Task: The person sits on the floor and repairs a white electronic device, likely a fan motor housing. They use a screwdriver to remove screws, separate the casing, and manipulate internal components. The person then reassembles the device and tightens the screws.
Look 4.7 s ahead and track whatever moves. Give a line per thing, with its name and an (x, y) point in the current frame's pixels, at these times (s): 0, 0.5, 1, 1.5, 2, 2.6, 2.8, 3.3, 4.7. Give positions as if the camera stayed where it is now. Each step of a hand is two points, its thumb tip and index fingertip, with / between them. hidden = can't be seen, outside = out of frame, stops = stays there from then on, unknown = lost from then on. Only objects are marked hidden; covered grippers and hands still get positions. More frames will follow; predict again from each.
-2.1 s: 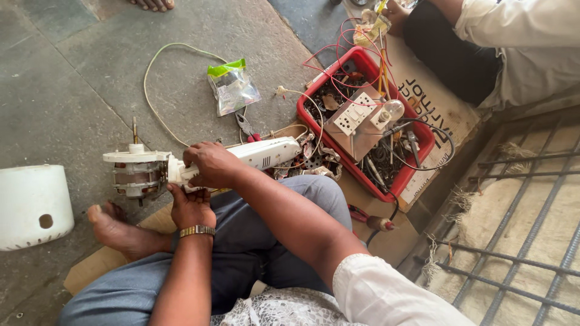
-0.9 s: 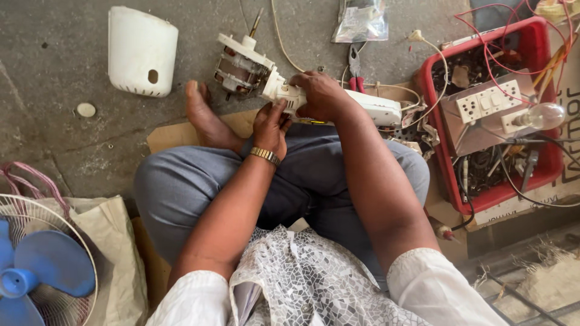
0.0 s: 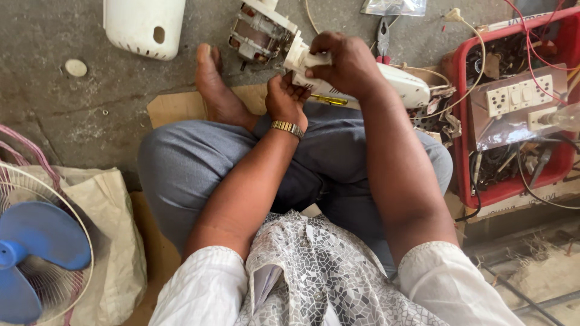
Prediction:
white fan body with motor: (331, 72) (330, 75) (329, 78) (326, 78) (354, 68) (384, 31) (360, 50) (310, 120) (270, 122)
small white plastic knob: hidden hidden hidden hidden (290, 45) (280, 44) (276, 44) hidden hidden
left hand: (278, 72)/(295, 69) (290, 73)/(300, 74) (290, 74)/(301, 76) (280, 75)/(292, 77) (320, 71)/(309, 46) (334, 15)/(324, 17) (315, 34)/(302, 20) (295, 68)/(288, 77) (266, 92)/(212, 54)
right hand: (306, 75)/(315, 48) (308, 80)/(318, 53) (305, 81)/(315, 56) (319, 98)/(327, 52) (351, 40)/(348, 36) outside outside/(363, 2) (323, 89)/(317, 92) (283, 133)/(290, 86)

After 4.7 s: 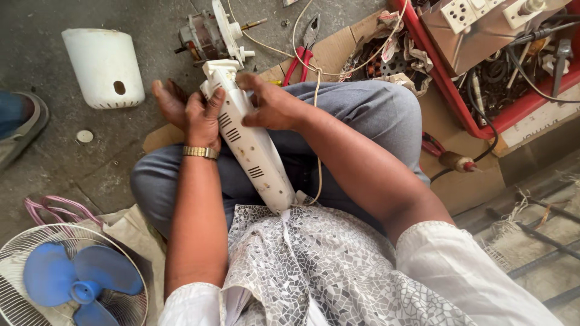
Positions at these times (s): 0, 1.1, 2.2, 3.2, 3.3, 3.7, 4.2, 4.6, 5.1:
white fan body with motor: (236, 118) (246, 115) (258, 94) (267, 95) stops
left hand: (221, 92)/(170, 78) (197, 87)/(161, 81) (232, 53)/(238, 51) (230, 55)/(225, 54) (224, 54)/(219, 55) (217, 51)/(215, 51) (202, 53)/(209, 51) (194, 60)/(222, 59) (198, 59)/(214, 53)
right hand: (243, 123)/(237, 79) (239, 103)/(239, 72) (264, 77)/(249, 53) (265, 56)/(271, 43) (265, 56)/(270, 44) (262, 55)/(263, 45) (264, 54)/(264, 43) (263, 56)/(266, 45) (266, 56)/(269, 42)

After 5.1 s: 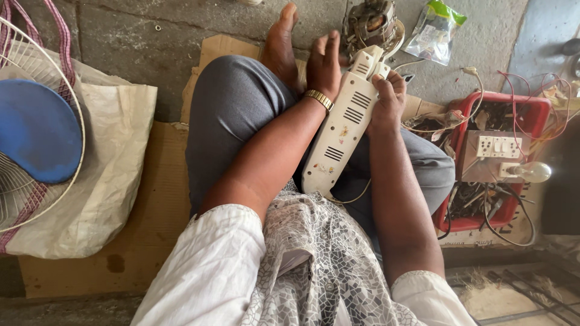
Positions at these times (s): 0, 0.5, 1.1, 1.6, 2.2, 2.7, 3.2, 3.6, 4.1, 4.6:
white fan body with motor: (353, 104) (353, 103) (353, 105) (354, 103) (352, 91) (326, 93) (324, 96) (356, 99) stops
small white plastic knob: hidden hidden hidden hidden hidden hidden hidden (378, 63) (366, 51) (371, 61)
metal bolt: hidden hidden hidden hidden hidden (396, 62) (357, 44) (385, 47) (404, 51) (383, 68)
left hand: (335, 34)/(333, 37) (345, 59)/(346, 62) (362, 65)/(353, 68) (363, 65)/(352, 65) (339, 26)/(331, 34) (323, 41)/(316, 42) (322, 27)/(313, 33) (384, 78)/(385, 38) (370, 59)/(375, 32) (370, 71)/(381, 45)
right hand: (379, 78)/(384, 70) (380, 77)/(382, 69) (386, 76)/(381, 74) (394, 82)/(387, 76) (428, 86)/(423, 79) (393, 66)/(393, 61) (351, 61)/(347, 64) (377, 75)/(381, 67) (415, 75)/(411, 68) (391, 80)/(392, 72)

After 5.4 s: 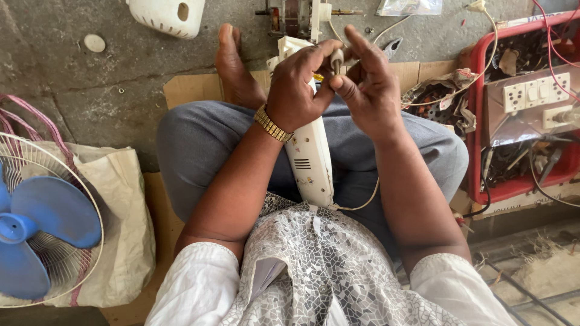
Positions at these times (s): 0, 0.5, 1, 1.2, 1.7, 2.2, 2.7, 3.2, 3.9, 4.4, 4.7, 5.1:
white fan body with motor: (308, 131) (308, 131) (308, 131) (292, 111) (301, 109) (329, 108) (321, 109) (322, 111) (323, 104) (325, 108) (333, 110) (327, 109)
small white plastic knob: (336, 58) (336, 53) (235, 36) (246, 47) (291, 44) (321, 51) (311, 49) (307, 49) hidden hidden hidden hidden
metal bolt: (337, 70) (338, 28) (240, 13) (258, 17) (300, 27) (337, 36) (330, 54) (327, 53) hidden hidden hidden hidden
left hand: (338, 77)/(336, 39) (337, 61)/(332, 46) (244, 18)/(237, 25) (252, 25)/(243, 31) (306, 39)/(290, 33) (330, 51)/(318, 41) (317, 46)/(312, 39) (311, 43)/(304, 49) (335, 37)/(328, 41) (329, 44)/(321, 49) (313, 54)/(306, 57) (303, 59)/(296, 64)
right hand: (333, 83)/(350, 31) (372, 64)/(356, 52) (301, 65)/(332, 27) (287, 56)/(296, 21) (316, 48)/(311, 26) (341, 48)/(347, 27) (350, 40)/(353, 28) (350, 40)/(352, 30) (364, 32)/(365, 20) (370, 38)/(357, 27) (361, 43)/(361, 34) (329, 76)/(332, 59)

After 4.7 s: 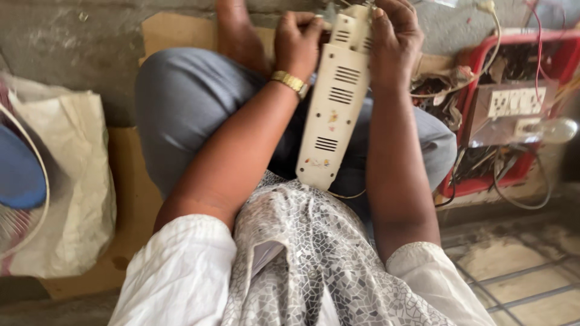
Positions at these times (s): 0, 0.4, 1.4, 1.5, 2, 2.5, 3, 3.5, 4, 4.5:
white fan body with motor: (343, 83) (318, 82) (290, 76) (287, 74) (300, 53) (300, 56) (325, 35) (341, 32) (339, 40) (349, 84)
left hand: (320, 20)/(311, 22) (310, 22)/(301, 27) outside/(304, 14) outside/(306, 13) outside outside outside outside outside (372, 47)/(355, 31)
right hand: (377, 17)/(378, 7) (338, 46)/(343, 29) (322, 22)/(305, 32) (314, 20)/(299, 33) outside outside outside outside outside (400, 69)/(391, 27)

